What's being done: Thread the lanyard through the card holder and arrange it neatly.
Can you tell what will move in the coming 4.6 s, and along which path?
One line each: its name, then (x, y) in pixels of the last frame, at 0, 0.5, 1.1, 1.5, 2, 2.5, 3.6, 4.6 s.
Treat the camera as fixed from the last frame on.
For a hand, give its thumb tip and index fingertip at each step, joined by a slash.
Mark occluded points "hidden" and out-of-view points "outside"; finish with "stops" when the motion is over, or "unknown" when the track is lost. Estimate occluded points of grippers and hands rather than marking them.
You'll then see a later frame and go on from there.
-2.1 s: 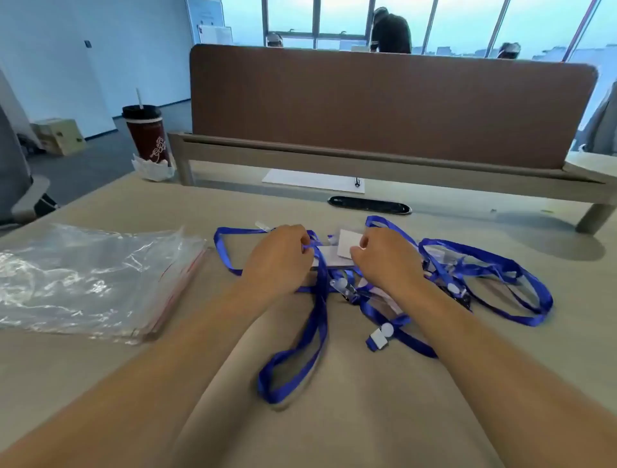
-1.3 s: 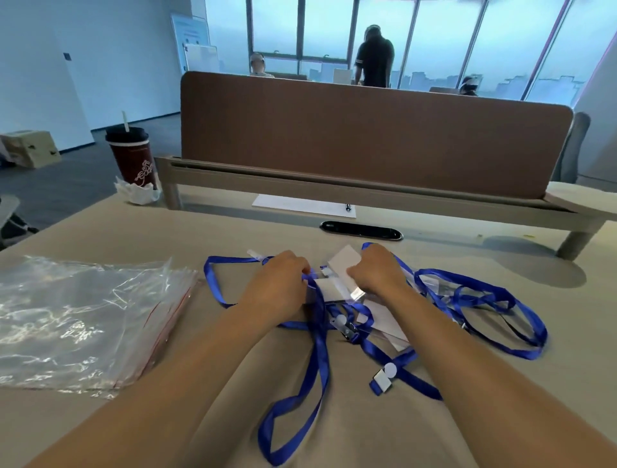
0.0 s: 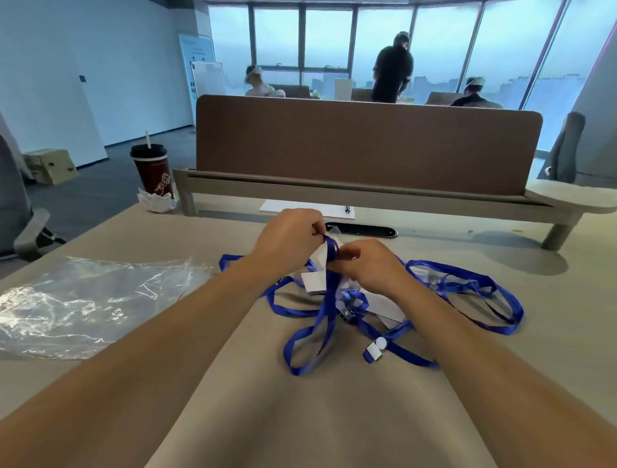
blue lanyard with clip: (328, 299) (350, 254) (358, 282) (336, 294) (355, 287) (367, 285) (324, 266) (323, 252)
clear card holder with white card: (323, 253) (346, 248) (361, 249) (339, 255) (350, 277) (368, 303) (327, 230) (346, 253)
left hand: (316, 230)/(322, 233) (303, 257)/(306, 253) (344, 291)/(316, 298) (337, 254)/(326, 239) (327, 269)/(333, 258) (361, 289)/(342, 271) (302, 218)/(299, 224) (316, 240)/(319, 240)
right hand: (327, 264)/(329, 266) (366, 236)/(360, 238) (377, 258)/(376, 264) (359, 269)/(358, 273) (380, 247)/(375, 253) (384, 241)/(375, 252) (337, 299)/(333, 301) (351, 263)/(339, 253)

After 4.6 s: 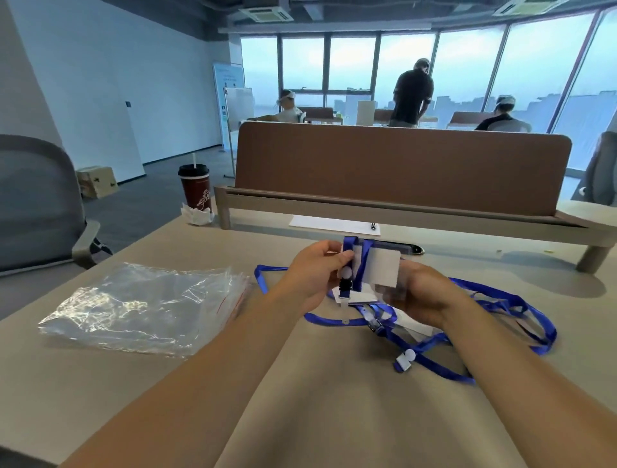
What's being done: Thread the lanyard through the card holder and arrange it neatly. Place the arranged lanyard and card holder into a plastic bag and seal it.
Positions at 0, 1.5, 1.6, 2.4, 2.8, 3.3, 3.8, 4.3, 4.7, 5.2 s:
blue lanyard with clip: (355, 265) (301, 274) (291, 275) (240, 282) (244, 280) (247, 286) (254, 287) (260, 283) (270, 274) (327, 304)
clear card holder with white card: (377, 266) (303, 268) (290, 270) (241, 273) (241, 277) (246, 285) (260, 293) (265, 286) (280, 273) (339, 306)
clear zip bag with red seal: (151, 307) (151, 307) (151, 307) (151, 307) (151, 307) (151, 307) (151, 307) (162, 306) (184, 299) (296, 272)
left hand: (349, 254)/(352, 254) (297, 278)/(289, 248) (283, 281)/(280, 272) (235, 275)/(228, 279) (237, 274)/(229, 282) (243, 276)/(233, 282) (224, 294)/(207, 302) (187, 291)/(192, 297) (220, 273)/(227, 274) (280, 277)/(284, 276)
right hand: (382, 276)/(370, 266) (314, 289)/(309, 286) (303, 289)/(297, 286) (248, 270)/(253, 275) (237, 283)/(252, 281) (254, 277)/(253, 286) (265, 277)/(271, 290) (268, 272)/(273, 286) (285, 264)/(286, 277) (342, 293)/(344, 305)

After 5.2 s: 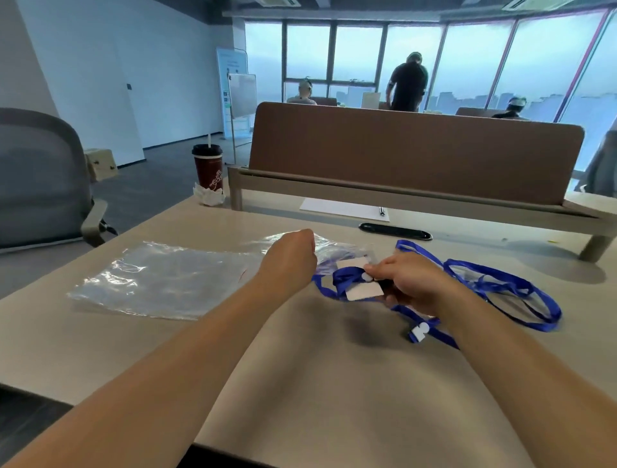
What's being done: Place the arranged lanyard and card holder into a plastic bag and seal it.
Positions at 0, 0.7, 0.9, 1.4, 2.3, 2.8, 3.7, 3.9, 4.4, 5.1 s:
blue lanyard with clip: (348, 277) (378, 279) (374, 278) (373, 275) (374, 276) (371, 274) (352, 283) (350, 281) (354, 291) (350, 297)
clear card holder with white card: (360, 279) (380, 284) (377, 282) (370, 279) (366, 281) (372, 268) (354, 275) (352, 275) (354, 284) (350, 296)
clear zip bag with red seal: (308, 253) (328, 256) (327, 255) (322, 256) (347, 263) (345, 260) (345, 267) (347, 266) (350, 270) (349, 284)
left hand: (301, 251)/(305, 250) (347, 266)/(345, 270) (348, 267)/(345, 271) (351, 273)/(352, 276) (359, 263)/(359, 268) (380, 272)/(361, 264) (325, 254)/(316, 255) (314, 246)/(314, 252) (307, 235)/(313, 241) (312, 251)/(320, 257)
right hand: (364, 266)/(364, 278) (398, 280)/(397, 280) (393, 278)/(394, 282) (385, 267)/(389, 272) (379, 267)/(384, 272) (403, 266)/(392, 259) (397, 263)/(394, 256) (397, 255)/(397, 253) (399, 240)/(400, 245) (367, 262)/(372, 254)

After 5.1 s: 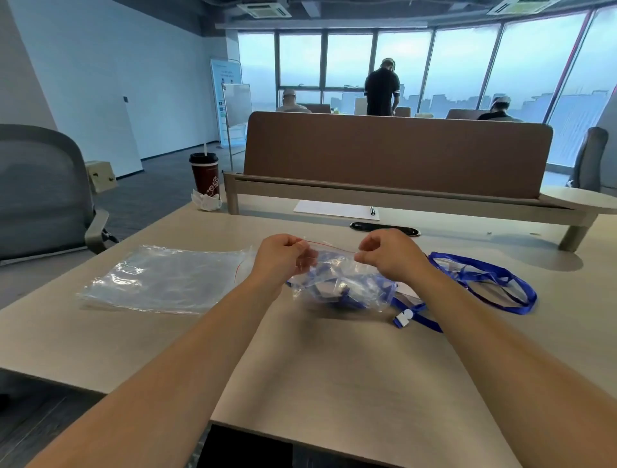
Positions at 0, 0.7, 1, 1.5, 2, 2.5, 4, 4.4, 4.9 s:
blue lanyard with clip: (337, 288) (328, 289) (323, 288) (320, 286) (325, 288) (325, 285) (341, 280) (344, 279) (329, 272)
clear card holder with white card: (337, 287) (328, 289) (325, 289) (321, 287) (325, 289) (325, 285) (346, 281) (348, 280) (331, 272)
clear zip bag with red seal: (339, 278) (340, 280) (336, 281) (332, 281) (338, 283) (337, 280) (345, 275) (347, 275) (336, 256)
left hand: (301, 246)/(309, 251) (303, 249)/(304, 251) (301, 246)/(303, 249) (295, 244)/(298, 249) (310, 244)/(303, 250) (305, 243)/(307, 246) (323, 249)/(324, 243) (329, 244)/(326, 242) (288, 228)/(287, 234)
right hand: (352, 255)/(358, 248) (334, 254)/(334, 253) (315, 251)/(315, 251) (303, 251)/(306, 252) (326, 255)/(326, 258) (335, 251)/(334, 253) (380, 243)/(381, 249) (387, 242)/(384, 246) (395, 219)/(391, 227)

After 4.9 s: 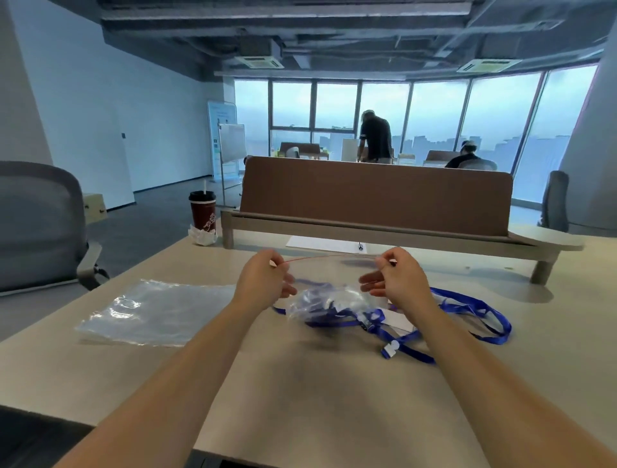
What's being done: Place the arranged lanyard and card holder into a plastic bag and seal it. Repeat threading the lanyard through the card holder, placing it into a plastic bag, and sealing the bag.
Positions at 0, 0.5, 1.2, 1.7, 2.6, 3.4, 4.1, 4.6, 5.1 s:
blue lanyard with clip: (321, 304) (392, 292) outside outside (609, 403) (599, 384) stops
clear card holder with white card: (323, 304) (400, 291) outside outside outside outside hidden hidden hidden
clear zip bag with red seal: (328, 290) (392, 249) (608, 326) (613, 363) (574, 388) (572, 351) stops
clear card holder with white card: hidden (343, 300) (343, 300) (343, 300) (343, 300) (346, 301) (349, 301) (348, 298) (328, 276)
blue lanyard with clip: hidden hidden (372, 315) (372, 315) (372, 315) (372, 315) (372, 315) (372, 315) (359, 306)
left hand: (283, 264)/(283, 269) (349, 179)/(352, 186) (580, 222)/(585, 236) (589, 265)/(594, 256) (557, 312)/(550, 300) (384, 282)/(389, 286) (346, 304)/(337, 295) (337, 297)/(328, 286) (316, 270)/(314, 268)
right hand: (379, 256)/(376, 263) (459, 183)/(458, 187) outside outside (599, 309)/(602, 306) (418, 288)/(413, 289) (367, 288)/(364, 290) (367, 286)/(364, 286) (354, 307)/(372, 312)

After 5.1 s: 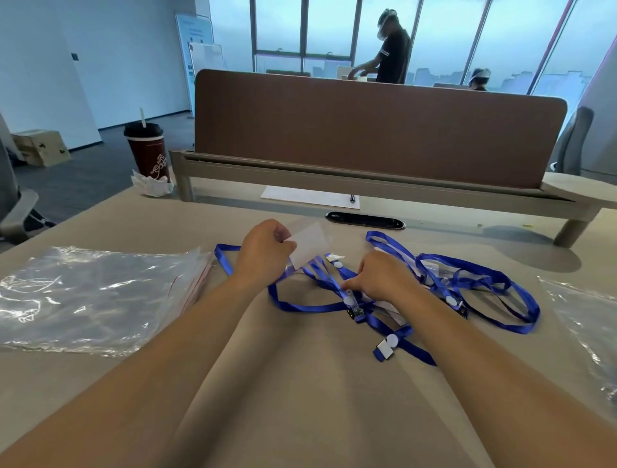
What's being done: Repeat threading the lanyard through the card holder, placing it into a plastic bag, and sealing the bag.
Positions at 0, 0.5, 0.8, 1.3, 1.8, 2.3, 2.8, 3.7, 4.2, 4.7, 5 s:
clear card holder with white card: (307, 244) (315, 247) (305, 239) (328, 222) (328, 254) (320, 275) (309, 272) (314, 281) (309, 243) (299, 251) (310, 280)
blue lanyard with clip: (347, 285) (360, 266) (362, 236) (414, 199) (384, 256) (347, 270) (333, 267) (354, 258) (345, 262) (308, 278) (325, 273)
left hand: (290, 237)/(288, 234) (294, 237)/(293, 225) (285, 226)/(288, 202) (302, 214)/(297, 192) (296, 237)/(308, 232) (331, 252)/(321, 242) (303, 249)/(299, 239) (307, 256)/(305, 244) (292, 228)/(291, 222) (280, 228)/(277, 219) (300, 255)/(300, 243)
right hand: (341, 283)/(363, 289) (372, 239)/(373, 245) (392, 175)/(390, 175) (439, 106)/(435, 109) (385, 188)/(373, 198) (355, 210)/(344, 215) (356, 220)/(350, 220) (356, 253)/(353, 257) (343, 268)/(342, 269) (316, 283)/(315, 290) (332, 249)/(325, 246)

